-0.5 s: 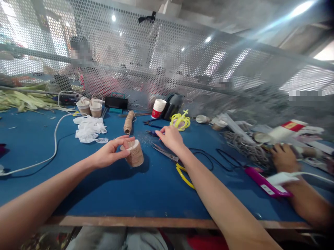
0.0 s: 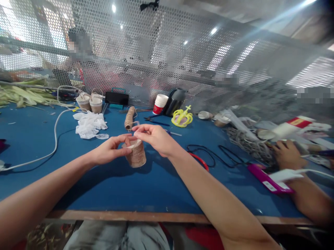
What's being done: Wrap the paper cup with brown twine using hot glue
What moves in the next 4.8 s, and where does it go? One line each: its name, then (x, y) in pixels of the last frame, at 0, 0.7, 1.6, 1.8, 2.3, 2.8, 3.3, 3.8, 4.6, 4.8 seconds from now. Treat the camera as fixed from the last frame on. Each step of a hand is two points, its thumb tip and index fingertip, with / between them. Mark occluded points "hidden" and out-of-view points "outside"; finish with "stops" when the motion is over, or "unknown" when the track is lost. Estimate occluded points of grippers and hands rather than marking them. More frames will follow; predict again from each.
twine-wrapped paper cup: (136, 153) (139, 158) (141, 163) (141, 163) (142, 166) (141, 164) (137, 165) stops
brown twine strand: (133, 133) (147, 141) (150, 142) (149, 142) (150, 141) (153, 140) (142, 143) (144, 143) (138, 144) (138, 144)
left hand: (133, 150)/(128, 152) (134, 151)/(130, 152) (132, 154)/(130, 155) (131, 154)/(129, 156) (129, 156)/(129, 158) (128, 154)/(130, 152) (139, 162)/(134, 160) stops
right hand: (134, 134)/(135, 137) (149, 142)/(149, 142) (150, 146)/(152, 147) (151, 145)/(151, 147) (152, 149)/(156, 151) (153, 151)/(158, 151) (144, 155)/(146, 156) (144, 154)/(148, 156) (142, 158)/(144, 160) (141, 158)/(143, 159)

